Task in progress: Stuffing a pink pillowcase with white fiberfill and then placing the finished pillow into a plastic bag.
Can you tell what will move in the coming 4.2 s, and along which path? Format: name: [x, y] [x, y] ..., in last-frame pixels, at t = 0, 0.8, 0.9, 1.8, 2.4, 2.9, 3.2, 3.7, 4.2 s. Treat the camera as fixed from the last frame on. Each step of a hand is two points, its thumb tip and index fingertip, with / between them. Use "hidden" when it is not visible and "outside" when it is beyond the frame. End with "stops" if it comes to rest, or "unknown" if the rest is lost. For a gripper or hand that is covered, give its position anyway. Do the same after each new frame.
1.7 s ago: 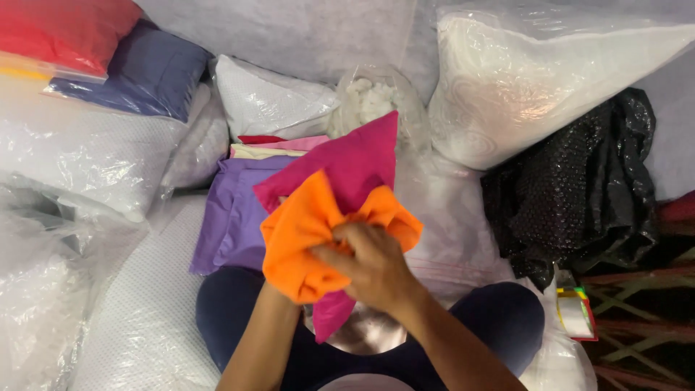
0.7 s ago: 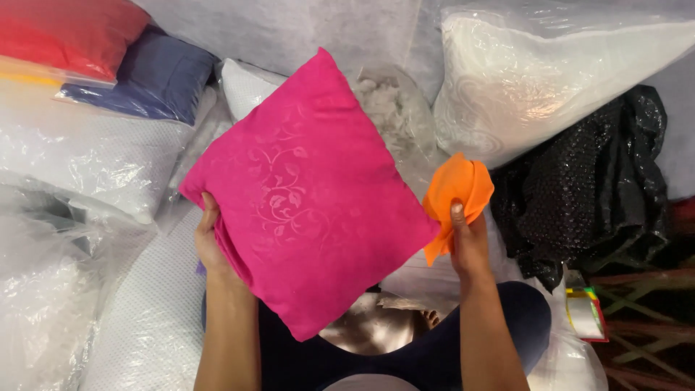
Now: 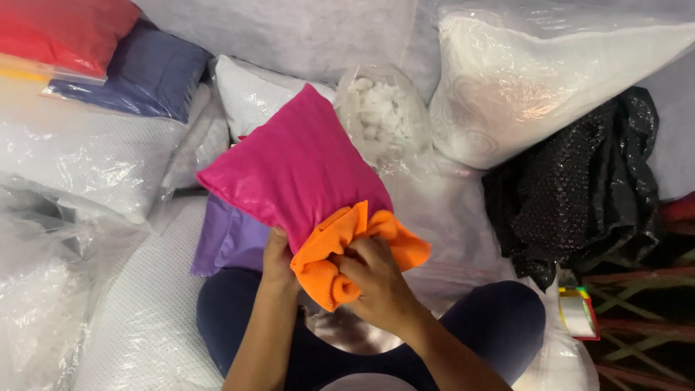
pink pillow: [299, 179] [336, 274] [329, 194] [275, 197] [282, 182] [291, 192] [284, 198] [299, 211] [310, 234]
orange cloth: [347, 244] [335, 193] [324, 224] [379, 220] [301, 338] [396, 215] [387, 231] [420, 183] [381, 166]
left hand: [281, 229]/[296, 216] [291, 223]/[300, 211] [284, 218]/[295, 208] [216, 203]/[234, 192] [220, 210]/[241, 194] [246, 224]/[265, 203] [241, 232]/[241, 208] [246, 249]/[245, 229] [268, 254]/[269, 245]
right hand: [338, 280]/[328, 261] [340, 221]/[309, 212] [316, 257]/[297, 255] [393, 242]/[384, 229] [315, 362]/[299, 357] [378, 240]/[386, 218] [373, 260]/[375, 246] [434, 194]/[438, 177] [381, 196]/[378, 190]

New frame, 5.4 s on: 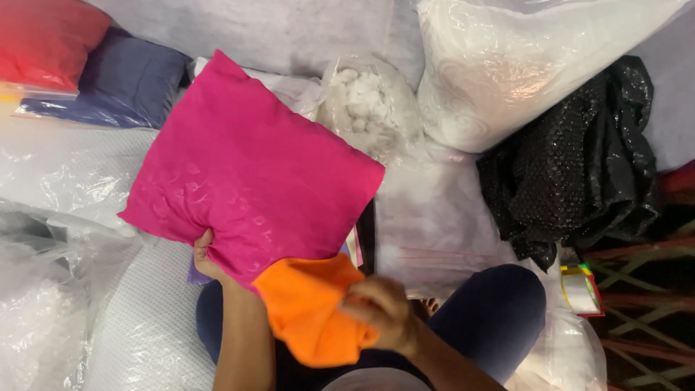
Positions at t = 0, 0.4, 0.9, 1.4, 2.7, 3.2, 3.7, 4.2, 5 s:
pink pillow: [250, 179] [262, 208] [317, 207] [307, 194] [290, 202] [292, 212] [289, 235] [307, 237] [299, 218]
orange cloth: [313, 307] [331, 255] [419, 215] [322, 246] [420, 209] [598, 119] [508, 130] [489, 137] [489, 137]
left hand: [247, 212]/[239, 192] [274, 193]/[263, 168] [265, 195]/[246, 162] [293, 237]/[284, 205] [248, 229]/[264, 214] [247, 237]/[263, 223] [280, 244]/[264, 238] [281, 251]/[267, 234] [264, 241]/[252, 210]
right hand: [339, 314]/[340, 304] [326, 275]/[319, 258] [387, 243]/[388, 194] [298, 290]/[308, 256] [425, 228]/[440, 204] [656, 114]/outside [528, 148]/[550, 131] [356, 224]/[363, 199] [417, 239]/[416, 235]

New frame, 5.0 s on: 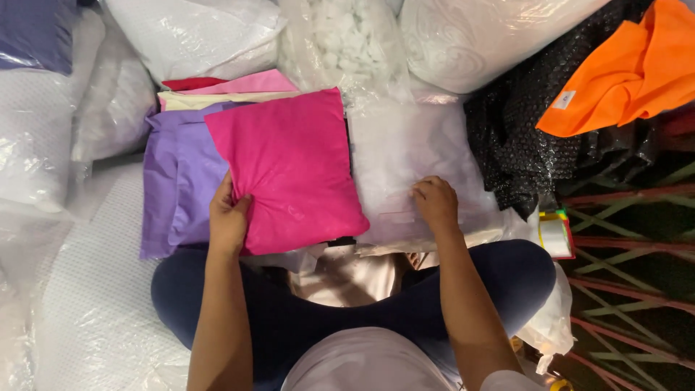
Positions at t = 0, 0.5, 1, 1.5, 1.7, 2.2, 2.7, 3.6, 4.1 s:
pink pillow: [291, 174] [304, 186] [323, 207] [310, 210] stops
clear plastic bag: [415, 172] [420, 162] [421, 159] [394, 190] [330, 205] [290, 211] [204, 215] [231, 193] [238, 194]
left hand: [250, 197]/[234, 162] [255, 213]/[247, 183] [283, 225]/[278, 199] [283, 216]/[265, 192] [330, 242]/[295, 191] [270, 225]/[259, 204] [196, 236]/[175, 227] [294, 225]/[295, 222] [293, 224]/[288, 226]
right hand: [414, 193]/[413, 189] [448, 173]/[458, 158] [482, 153]/[478, 144] [448, 165]/[444, 155] [350, 231]/[337, 230] [354, 221]/[342, 217] [304, 192]/[299, 194] [326, 205]/[334, 203] [314, 211]/[314, 213]

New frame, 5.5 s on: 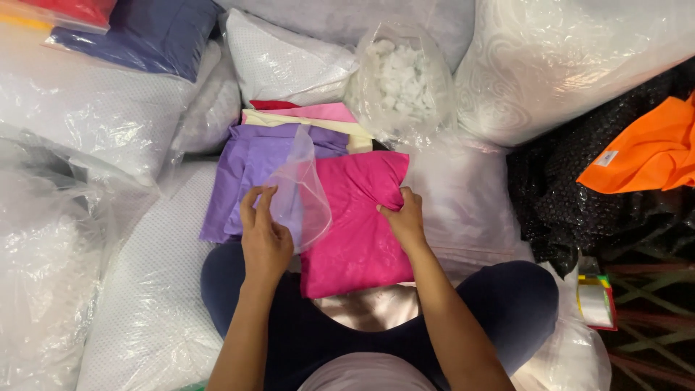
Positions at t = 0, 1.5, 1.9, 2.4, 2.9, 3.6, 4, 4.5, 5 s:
pink pillow: [356, 225] [396, 250] [394, 293] [398, 270] [386, 283] [384, 290] [386, 285] [380, 287] [379, 282]
clear plastic bag: [293, 190] [306, 177] [329, 173] [341, 176] [337, 193] [341, 195] [333, 193] [329, 188] [322, 197]
left hand: [274, 229]/[274, 188] [326, 218]/[318, 178] [331, 215]/[354, 179] [338, 227]/[354, 203] [330, 236]/[326, 225] [351, 241]/[340, 241] [353, 245]/[356, 232] [356, 242]/[355, 241] [350, 255]/[314, 241]
right hand: [376, 208]/[394, 195] [404, 244]/[418, 216] [418, 291]/[381, 244] [399, 258]/[391, 219] [390, 257]/[405, 225] [377, 266]/[397, 237] [385, 256]/[409, 235] [368, 259]/[405, 240] [371, 258]/[396, 245]

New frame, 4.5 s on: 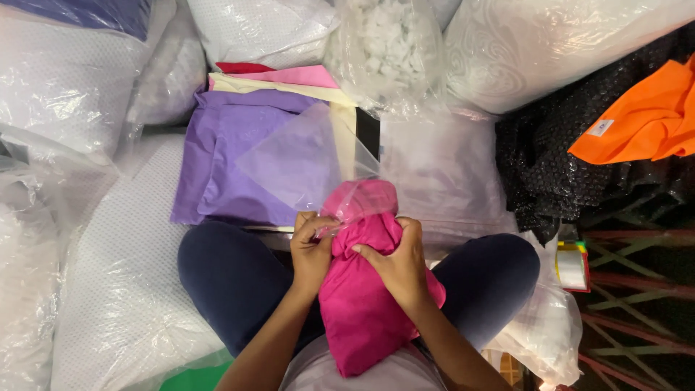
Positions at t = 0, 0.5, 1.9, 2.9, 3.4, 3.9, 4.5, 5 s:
pink pillow: [369, 277] [367, 272] [355, 249] [361, 257] [370, 264] stops
clear plastic bag: [309, 168] [302, 177] [298, 171] [289, 194] [320, 196] [306, 196] [300, 188] [306, 185]
left hand: [341, 226]/[340, 225] [335, 239]/[296, 226] [294, 222]/[307, 206] [359, 233]/[324, 206] [285, 221]/[323, 242] [348, 239]/[330, 224] [331, 239]/[331, 234] [335, 223]/[334, 222]
right hand: [355, 244]/[394, 220] [358, 242]/[383, 226] [369, 259]/[366, 229] [349, 259]/[377, 209] [364, 236]/[387, 237] [364, 239]/[383, 240] [375, 242]/[386, 237] [374, 245]/[384, 236]

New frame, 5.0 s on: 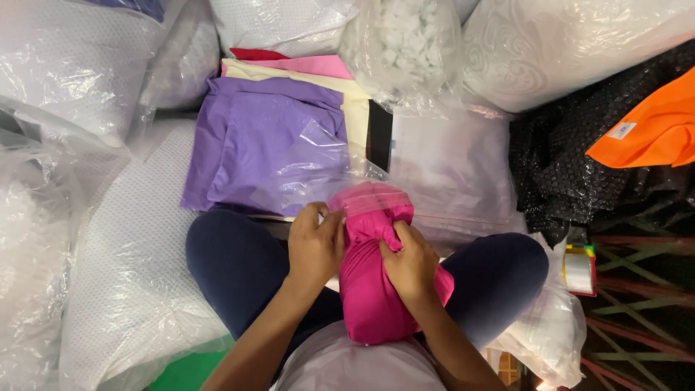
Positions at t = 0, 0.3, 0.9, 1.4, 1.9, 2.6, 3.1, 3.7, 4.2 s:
clear plastic bag: [317, 176] [320, 175] [319, 171] [315, 172] [305, 174] [312, 166] [296, 168] [297, 179] [296, 179]
left hand: [344, 217]/[343, 216] [339, 231]/[338, 228] [333, 220]/[329, 216] [338, 224]/[337, 219] [334, 236]/[337, 227] [331, 213]/[325, 208] [315, 208]/[305, 198] [309, 216]/[292, 217] [313, 223]/[325, 209]
right hand: [380, 242]/[390, 233] [384, 241]/[394, 232] [378, 234]/[388, 231] [384, 231]/[394, 231] [383, 229]/[391, 228] [383, 228]/[390, 228] [384, 233]/[391, 231] [381, 239]/[387, 223] [354, 249]/[382, 202]

